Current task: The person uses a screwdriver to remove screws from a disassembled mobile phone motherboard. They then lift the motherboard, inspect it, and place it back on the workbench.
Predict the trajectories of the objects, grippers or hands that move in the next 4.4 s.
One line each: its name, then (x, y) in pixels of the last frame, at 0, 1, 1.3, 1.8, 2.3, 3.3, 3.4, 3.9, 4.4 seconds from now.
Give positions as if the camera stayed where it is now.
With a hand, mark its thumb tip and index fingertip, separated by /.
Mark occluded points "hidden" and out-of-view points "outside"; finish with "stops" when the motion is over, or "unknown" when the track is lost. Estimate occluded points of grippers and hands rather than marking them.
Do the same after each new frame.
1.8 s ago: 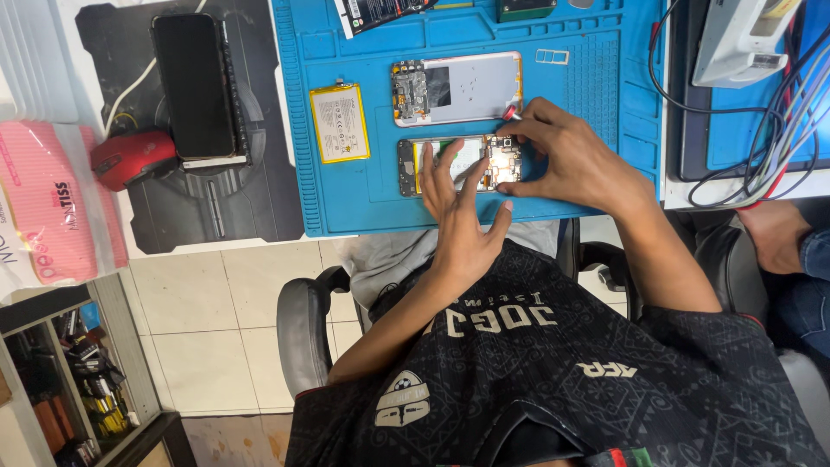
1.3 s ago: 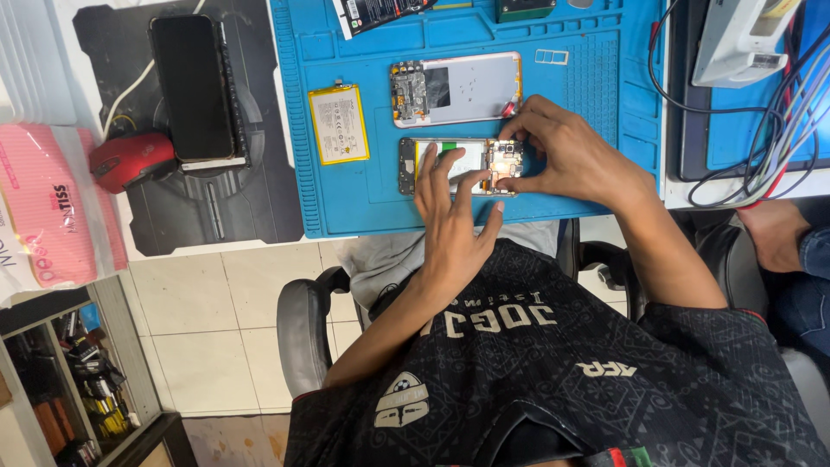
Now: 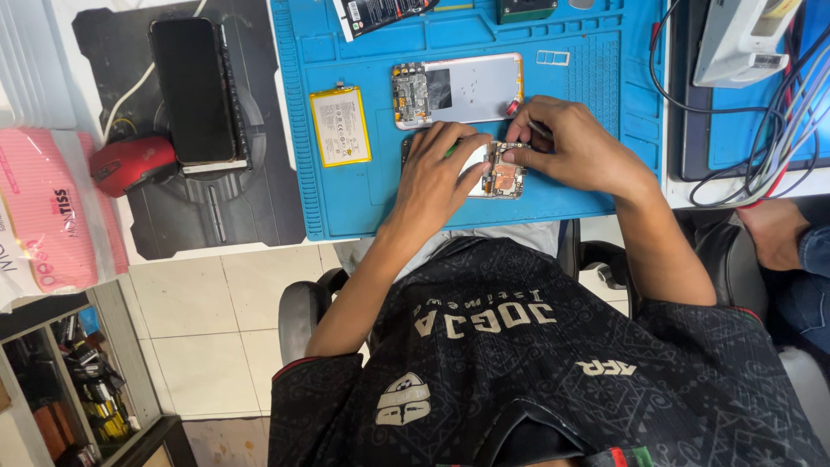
silver screwdriver with red cap: (516, 112) (540, 137) (542, 141) (561, 144) (563, 130) (541, 146) stops
phone motherboard: (504, 171) (506, 170) (506, 169) (510, 170) (512, 157) (509, 163) (509, 163) (512, 153) (516, 149)
left hand: (486, 166)/(486, 137) (486, 166)/(486, 139) (486, 166)/(485, 138) (484, 165)/(485, 138) (481, 176)/(475, 169) (493, 196)/(485, 188) (494, 198)/(488, 189) (502, 196)/(509, 181) (498, 186)/(503, 166)
right hand: (506, 162)/(512, 144) (515, 175)/(514, 149) (516, 174)/(513, 151) (528, 172)/(526, 150) (530, 155)/(529, 129) (510, 170)/(504, 142) (511, 165)/(508, 142) (512, 158)/(510, 137) (516, 152)/(514, 133)

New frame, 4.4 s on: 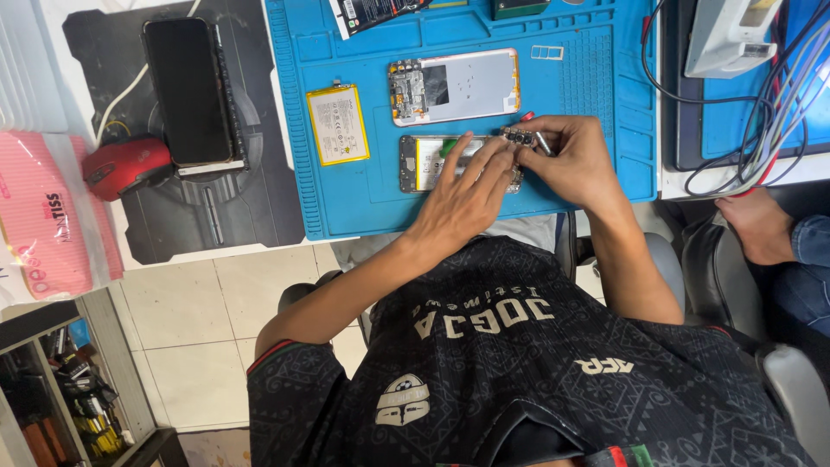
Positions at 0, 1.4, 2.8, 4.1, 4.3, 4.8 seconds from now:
silver screwdriver with red cap: (542, 143) (543, 144) (549, 146) (565, 116) (543, 115) (528, 81)
phone motherboard: (516, 147) (517, 147) (521, 145) (527, 126) (506, 129) (463, 113)
left hand: (499, 183)/(504, 163) (497, 183)/(499, 173) (508, 187)/(504, 170) (483, 212)/(481, 195) (478, 177)/(466, 103) (458, 133)/(450, 87)
right hand: (516, 150)/(514, 130) (516, 153)/(515, 132) (519, 147)/(521, 132) (536, 117)/(533, 102) (513, 127)/(508, 103) (504, 86)/(496, 75)

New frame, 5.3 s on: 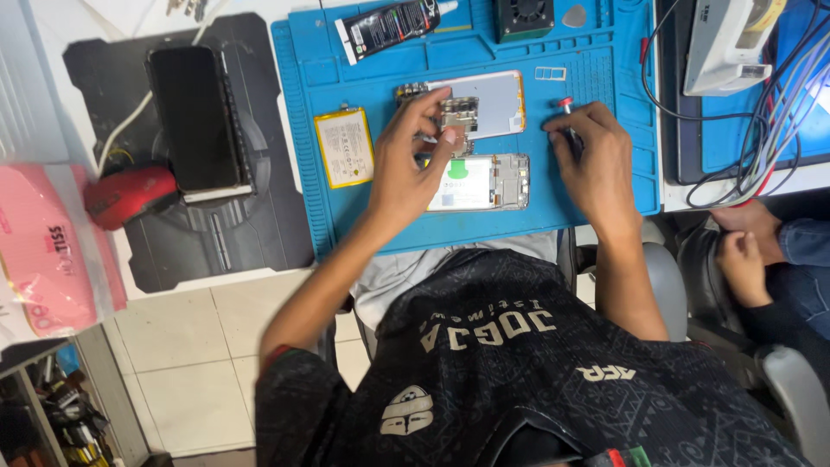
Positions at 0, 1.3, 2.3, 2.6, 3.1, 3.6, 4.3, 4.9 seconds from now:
left hand: (455, 131)/(448, 89) (470, 126)/(472, 88) (467, 126)/(470, 90) (470, 129)/(473, 96) (471, 132)/(473, 97) (469, 128)/(470, 92) (469, 125)/(470, 97) (468, 123)/(472, 99)
right hand: (555, 137)/(550, 125) (481, 97)/(486, 88) (481, 99)/(482, 87) stops

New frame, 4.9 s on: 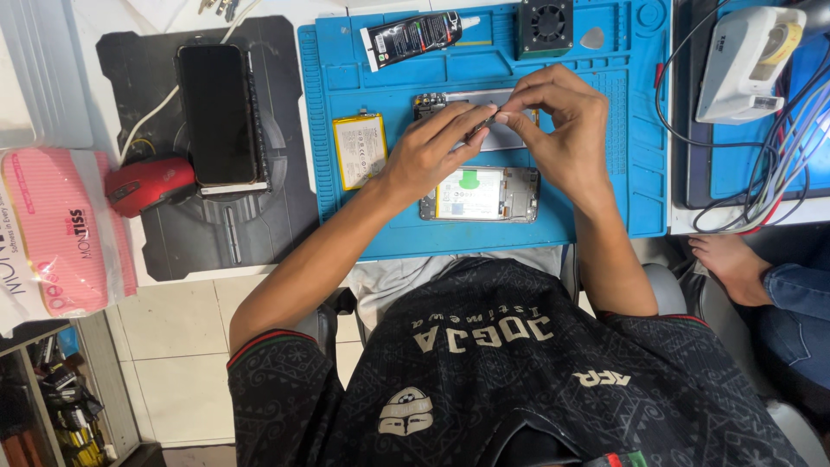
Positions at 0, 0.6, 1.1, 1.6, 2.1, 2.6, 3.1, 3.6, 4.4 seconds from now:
phone motherboard: (480, 125) (485, 122) (486, 127) (487, 128) (488, 128) (481, 114) stops
left hand: (485, 132)/(491, 108) (485, 133)/(491, 103) (483, 133)/(490, 112) (486, 137)/(496, 116) (484, 136)/(493, 114) (485, 127)/(489, 94) (483, 124)/(484, 88) (482, 125)/(474, 90) (483, 127)/(480, 94)
right hand: (501, 115)/(504, 103) (507, 114)/(506, 99) (501, 119)/(504, 104) (505, 123)/(510, 111) (507, 125)/(508, 111) (521, 104)/(523, 93) (509, 107)/(515, 95) (502, 119)/(500, 103) (493, 116)/(496, 103)

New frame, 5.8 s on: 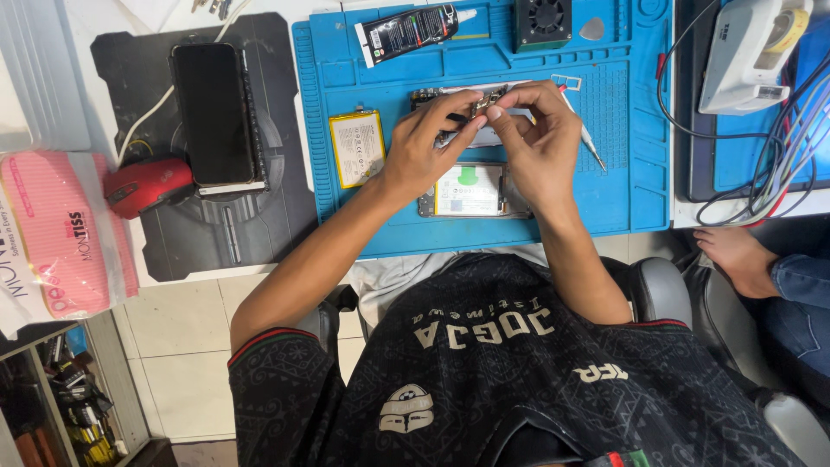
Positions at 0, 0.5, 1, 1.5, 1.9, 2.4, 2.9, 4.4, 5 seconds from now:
left hand: (482, 124)/(477, 92) (484, 124)/(479, 93) (478, 118)/(475, 90) (472, 111)/(469, 79) (472, 112)/(469, 80) (478, 121)/(474, 83) (481, 124)/(475, 88) stops
right hand: (491, 110)/(497, 102) (496, 115)/(500, 109) (524, 112)/(533, 105) (501, 129)/(497, 115) (529, 123)/(521, 112) (510, 106)/(517, 95) (499, 107)/(504, 96) (500, 105)/(505, 97) (507, 106)/(513, 102)

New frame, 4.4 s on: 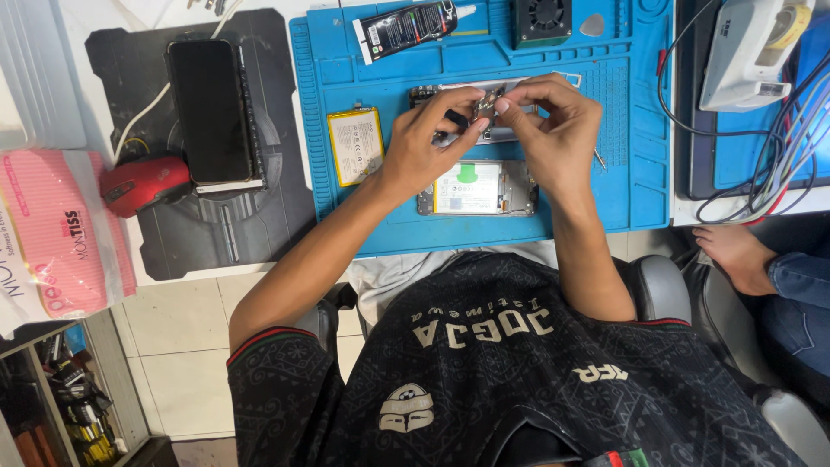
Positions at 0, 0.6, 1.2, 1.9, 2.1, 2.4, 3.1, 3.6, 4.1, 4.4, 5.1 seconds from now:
phone motherboard: (484, 108) (489, 109) (489, 112) (478, 100) (481, 100) (483, 104) (478, 100) (470, 107) (465, 111) stops
left hand: (484, 124)/(480, 90) (485, 125)/(481, 94) (485, 125)/(484, 92) (479, 113)/(479, 80) (476, 109)/(467, 68) (478, 111)/(469, 72) (478, 115)/(462, 86) (478, 114)/(472, 96) stops
right hand: (501, 102)/(506, 94) (507, 104)/(513, 100) (510, 114)/(512, 112) (527, 108)/(533, 102) (523, 112)/(529, 100) (512, 113)/(521, 97) (493, 118)/(502, 111) (487, 118)/(490, 101) (487, 114)/(493, 98) (489, 110)/(501, 86) (487, 114)/(497, 99)

